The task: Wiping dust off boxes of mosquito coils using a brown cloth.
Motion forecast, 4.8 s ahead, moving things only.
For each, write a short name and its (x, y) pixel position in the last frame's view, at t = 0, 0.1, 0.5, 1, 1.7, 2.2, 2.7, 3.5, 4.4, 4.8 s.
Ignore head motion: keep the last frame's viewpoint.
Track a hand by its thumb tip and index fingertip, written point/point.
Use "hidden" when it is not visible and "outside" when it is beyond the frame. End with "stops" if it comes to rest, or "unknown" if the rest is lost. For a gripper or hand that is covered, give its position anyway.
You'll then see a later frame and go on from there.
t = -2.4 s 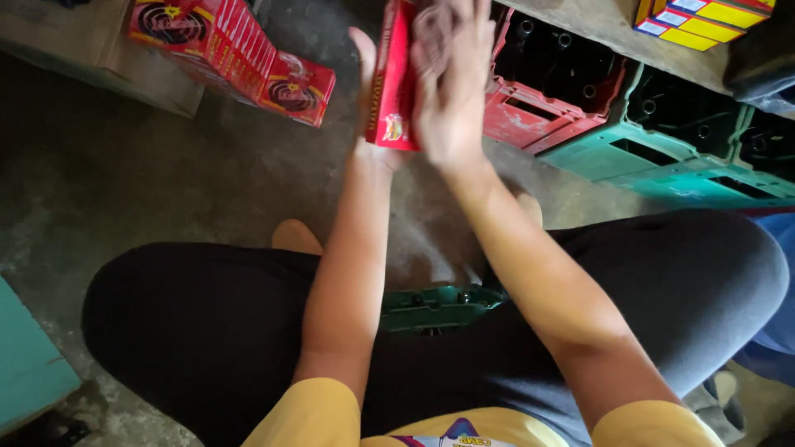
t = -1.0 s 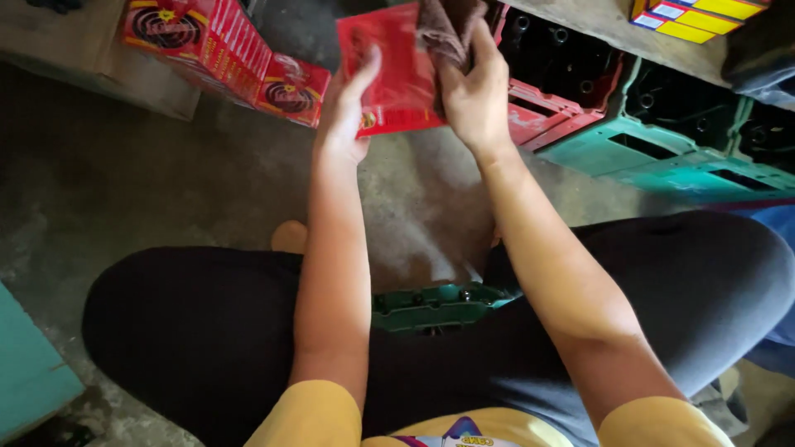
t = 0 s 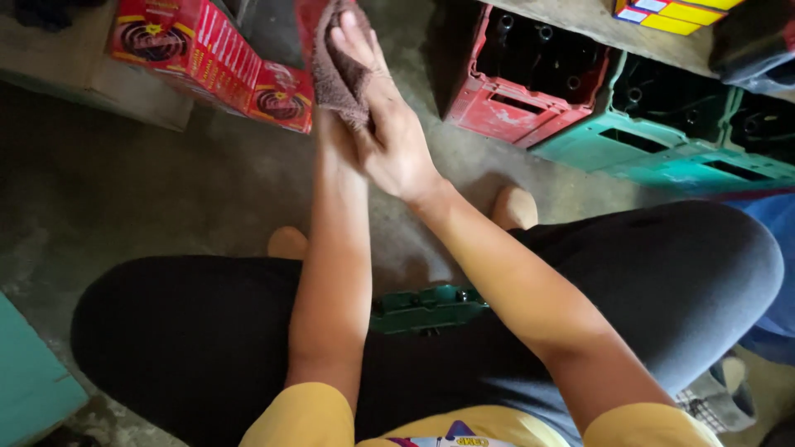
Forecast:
brown cloth: (335, 72) (332, 72) (377, 51) (336, 68) (443, 43) (414, 123) (398, 165) hidden (369, 199) (367, 195)
red mosquito coil box: (313, 27) (298, 28) (224, 31) (296, 27) (395, 23) (460, 64) (394, 48) hidden hidden outside
left hand: (319, 51)/(346, 17) (299, 51)/(331, 21) (233, 29)/(243, 8) (369, 62)/(348, 35) (391, 56)/(385, 36) (438, 73)/(425, 42) (365, 75)/(375, 67) unknown
right hand: (355, 110)/(339, 37) (361, 115)/(330, 46) (404, 41)/(386, 43) (359, 82)/(325, 21) (447, 15)/(440, 1) (468, 33)/(446, 24) (391, 166)/(397, 153) (383, 181)/(385, 169) (363, 195)/(365, 189) (360, 190)/(362, 188)

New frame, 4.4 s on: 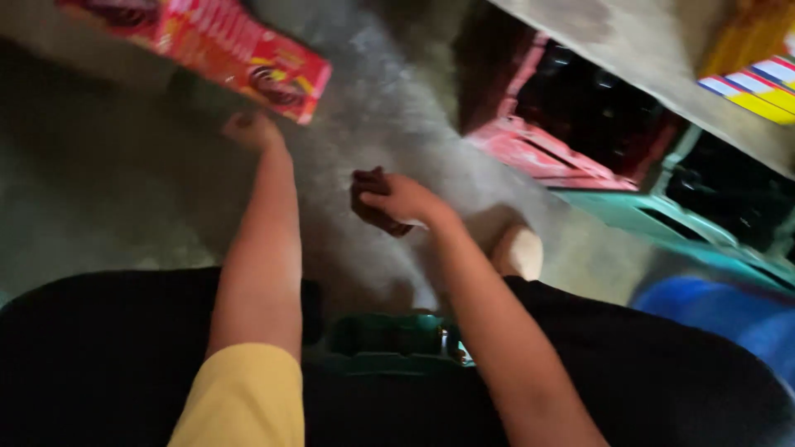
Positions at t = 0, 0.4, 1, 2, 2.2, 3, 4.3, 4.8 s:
brown cloth: (373, 202) (370, 198) (359, 163) (484, 81) (415, 117) (453, 122) (340, 154) (410, 114)
red mosquito coil box: (286, 77) (286, 77) (274, 78) (548, 158) (441, 127) (511, 155) (367, 71) (412, 186)
left hand: (256, 102)/(240, 107) (288, 80)/(276, 85) (304, 113)/(300, 105) (445, 89)/(515, 85) (369, 61)/(450, 41) (428, 84)/(485, 73) (401, 104)/(400, 75) (436, 107)/(466, 115)
right hand: (366, 198)/(371, 189) (363, 192)/(368, 189) (364, 151)/(367, 158) (481, 93)/(508, 41) (441, 139)/(440, 74) (456, 131)/(474, 69) (375, 185)/(357, 117) (419, 149)/(397, 101)

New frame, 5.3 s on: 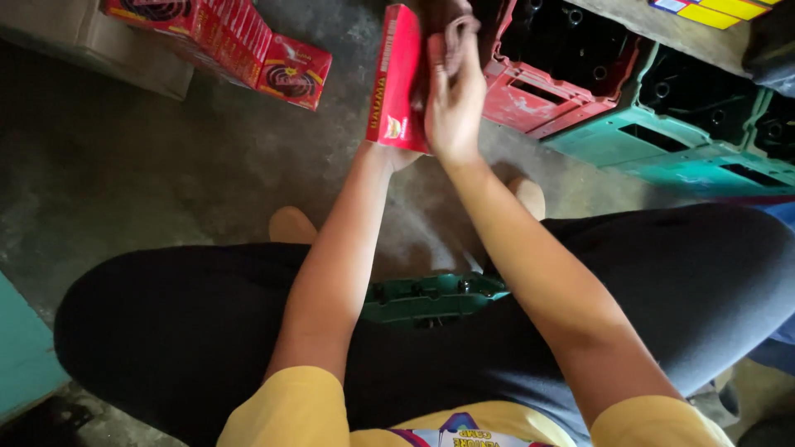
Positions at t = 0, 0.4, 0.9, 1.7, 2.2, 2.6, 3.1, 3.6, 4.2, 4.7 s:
brown cloth: (455, 35) (424, 44) (406, 65) (487, 28) (482, 37) (468, 33) (418, 73) (400, 51) (465, 32) hidden
red mosquito coil box: (400, 81) (404, 69) (438, 35) (424, 53) (397, 33) (389, 35) (332, 22) (372, 27) (420, 32) (483, 68)
left hand: (396, 88)/(409, 93) (398, 54)/(416, 38) (374, 32)/(415, 19) (412, 39)/(430, 24) (363, 31)/(384, 17) (391, 31)/(400, 15) (363, 12)/(361, 8) (422, 49)/(418, 7) (442, 59)/(439, 45) (455, 73)/(428, 48)
right hand: (428, 64)/(442, 22) (425, 71)/(426, 17) (416, 84)/(410, 22) (480, 35)/(484, 7) (451, 52)/(492, 15) (444, 45)/(474, 1) (429, 54)/(427, 23) (422, 70)/(416, 11) (471, 25)/outside (511, 46)/(476, 35)

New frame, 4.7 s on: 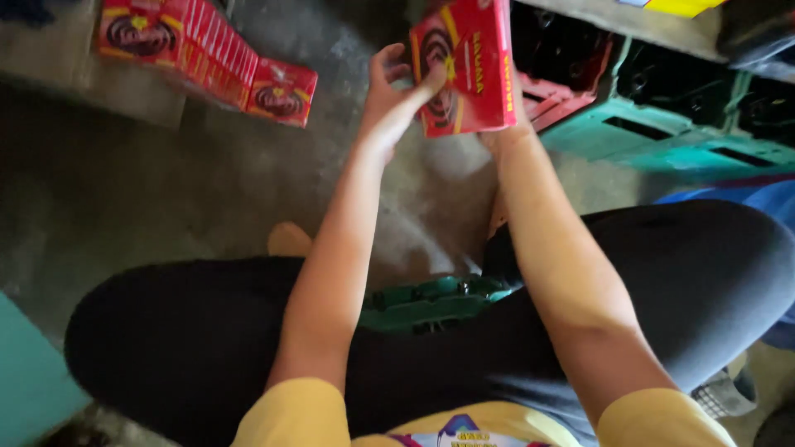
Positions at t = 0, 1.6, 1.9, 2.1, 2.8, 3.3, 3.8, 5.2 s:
brown cloth: hidden hidden (419, 181) (397, 166) (388, 169) (400, 99) (395, 83) (389, 89)
red mosquito coil box: (466, 65) hidden hidden hidden outside hidden hidden hidden
red mosquito coil box: (281, 92) (281, 92) (281, 92) (281, 92) (293, 91) (302, 102) (397, 36) (446, 43)
right hand: (490, 40)/(455, 32) (399, 168)/(399, 179) (393, 164)/(394, 175) (386, 159)/(386, 169) (379, 163)/(380, 169) (399, 91)/(395, 91) (381, 146)/(359, 74) (411, 113)/(388, 70)

